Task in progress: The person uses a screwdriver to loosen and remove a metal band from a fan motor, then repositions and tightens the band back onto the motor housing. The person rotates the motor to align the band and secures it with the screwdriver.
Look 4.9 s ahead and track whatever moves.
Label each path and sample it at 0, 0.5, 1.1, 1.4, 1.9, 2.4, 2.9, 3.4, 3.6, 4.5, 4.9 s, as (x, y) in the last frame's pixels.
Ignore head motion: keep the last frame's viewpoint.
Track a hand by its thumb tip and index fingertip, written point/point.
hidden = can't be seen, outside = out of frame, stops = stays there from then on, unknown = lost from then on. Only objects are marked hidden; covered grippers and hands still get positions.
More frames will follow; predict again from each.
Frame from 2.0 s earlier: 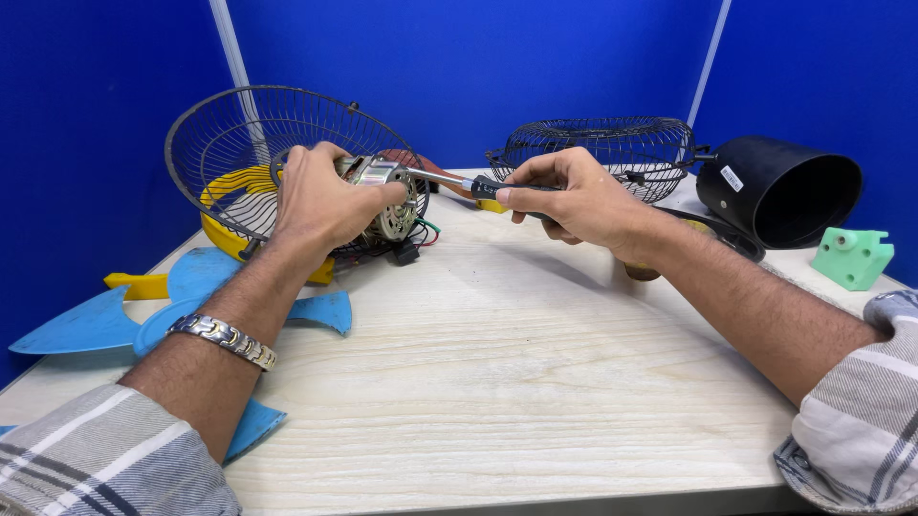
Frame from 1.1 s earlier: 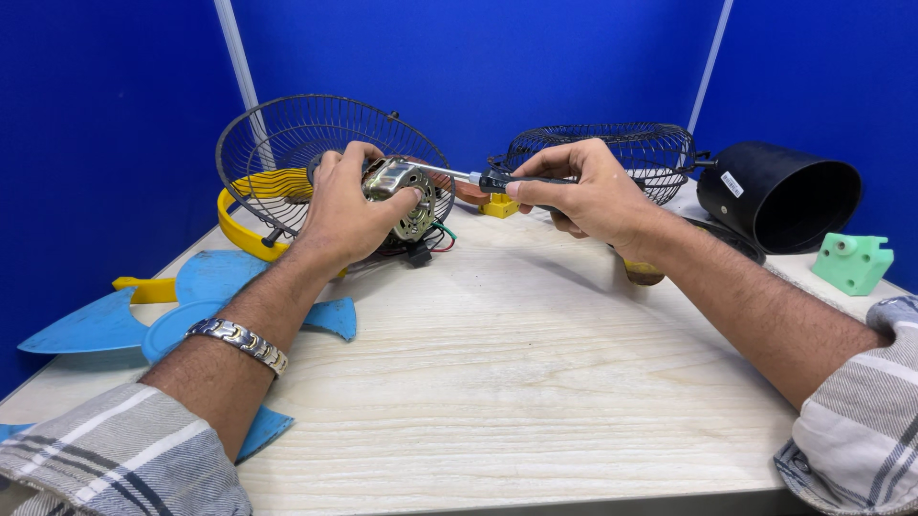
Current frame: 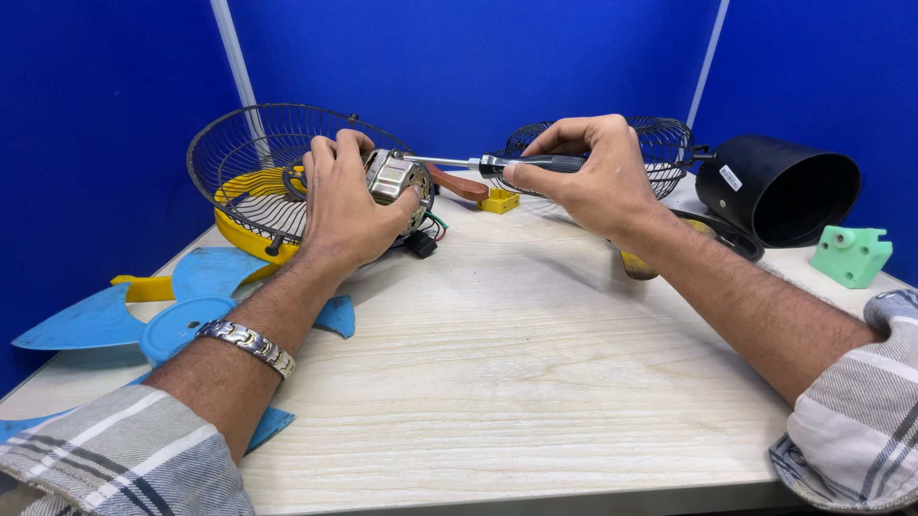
black-handled screwdriver: (496, 165) (506, 155) (514, 159) (519, 157) (508, 163) (509, 163) (502, 164) (499, 165) stops
round black wire fan guard with centre ring: (307, 178) (307, 180) (307, 173) (305, 170) (304, 169) (304, 169) (303, 169) (297, 158) stops
right hand: (510, 175)/(525, 169) (524, 162)/(539, 156) (537, 160)/(552, 157) (541, 157)/(556, 155) (532, 170)/(548, 161) (530, 171)/(546, 162) (528, 148)/(520, 166) (520, 160)/(516, 177) (520, 170)/(524, 185) (518, 171)/(521, 180) (516, 184)/(516, 172)

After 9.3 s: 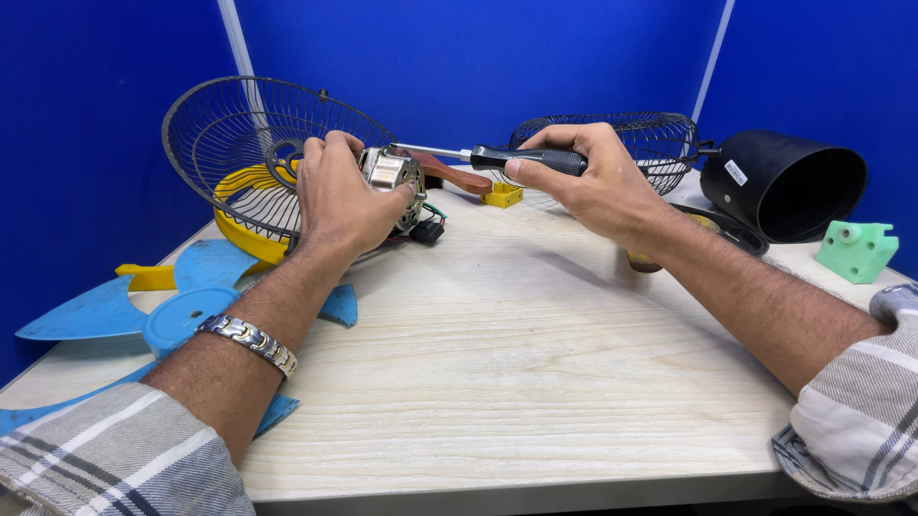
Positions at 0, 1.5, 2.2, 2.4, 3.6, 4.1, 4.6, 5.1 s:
metal fan motor: (390, 182) (391, 182) (390, 182) (389, 183) (385, 179) (393, 177) (422, 173) (450, 174)
black-handled screwdriver: (491, 158) (490, 159) (492, 157) (492, 151) (486, 154) (507, 178) (542, 223) (590, 248)
round black wire fan guard with centre ring: (287, 162) (287, 161) (289, 162) (285, 160) (282, 177) (286, 184) (308, 200) (331, 203)
left hand: (406, 195)/(354, 151) (409, 197)/(359, 151) (408, 195)/(356, 153) (408, 197)/(357, 151) (403, 198)/(354, 149) (415, 196)/(363, 132) (445, 196)/(410, 132) (483, 194)/(436, 135)
right hand: (510, 171)/(516, 177) (519, 156)/(515, 169) (509, 178)/(511, 151) (532, 110)/(520, 139) (505, 186)/(507, 145) (542, 209)/(543, 195) (560, 249)/(578, 225) (504, 203)/(489, 153)

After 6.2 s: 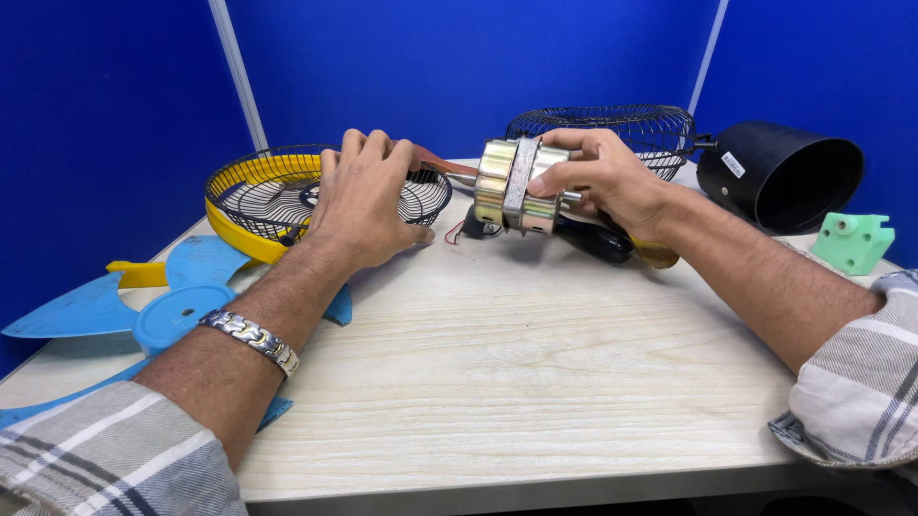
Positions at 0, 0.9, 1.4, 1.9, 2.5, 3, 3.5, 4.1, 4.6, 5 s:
metal fan motor: (519, 185) (515, 224) (499, 222) (494, 215) stops
left hand: (428, 242)/(411, 165) (465, 229)/(454, 228) (492, 206)/(475, 190) (484, 196)/(472, 183) (487, 191)/(470, 180) (484, 192)/(469, 180) (487, 196)/(470, 180) stops
right hand: (542, 189)/(523, 165) (540, 219)/(502, 195) (524, 236)/(495, 184) (510, 229)/(490, 175) (508, 225)/(503, 183) stops

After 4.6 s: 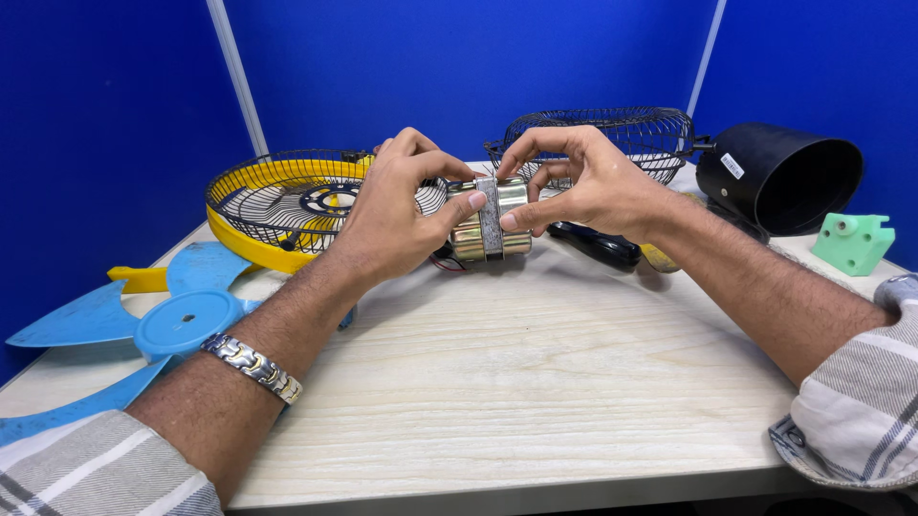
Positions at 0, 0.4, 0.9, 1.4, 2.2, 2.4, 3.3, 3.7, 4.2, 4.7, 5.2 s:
left hand: (482, 201)/(467, 181) (481, 203)/(467, 187) (482, 199)/(467, 180) (480, 198)/(470, 189) (481, 202)/(469, 188) (484, 200)/(466, 177) (483, 201)/(470, 179) (480, 203)/(470, 187) (483, 203)/(472, 184) (482, 201)/(473, 194) (467, 187)/(464, 186)

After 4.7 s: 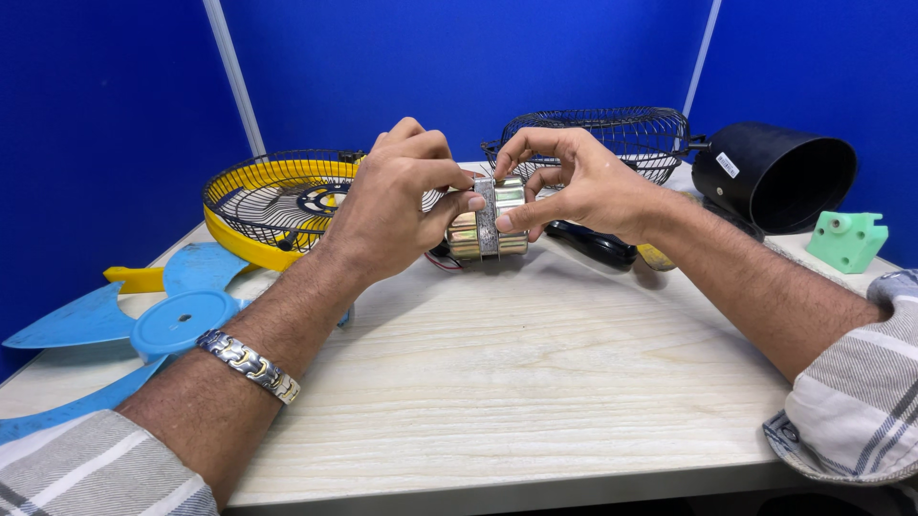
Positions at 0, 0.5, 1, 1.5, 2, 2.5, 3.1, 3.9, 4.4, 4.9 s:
left hand: (478, 200)/(468, 194) (463, 187)/(460, 186) (473, 211)/(470, 211) (504, 277)/(467, 187) (506, 254)/(453, 184) (496, 254)/(449, 194) stops
right hand: (502, 227)/(495, 185) (501, 239)/(497, 195) (511, 253)/(500, 205) (521, 257)/(497, 192) (495, 224)/(496, 177) (512, 264)/(483, 206) (512, 269)/(486, 210) (505, 271)/(481, 206) (499, 268)/(485, 221) (505, 279)/(482, 189)

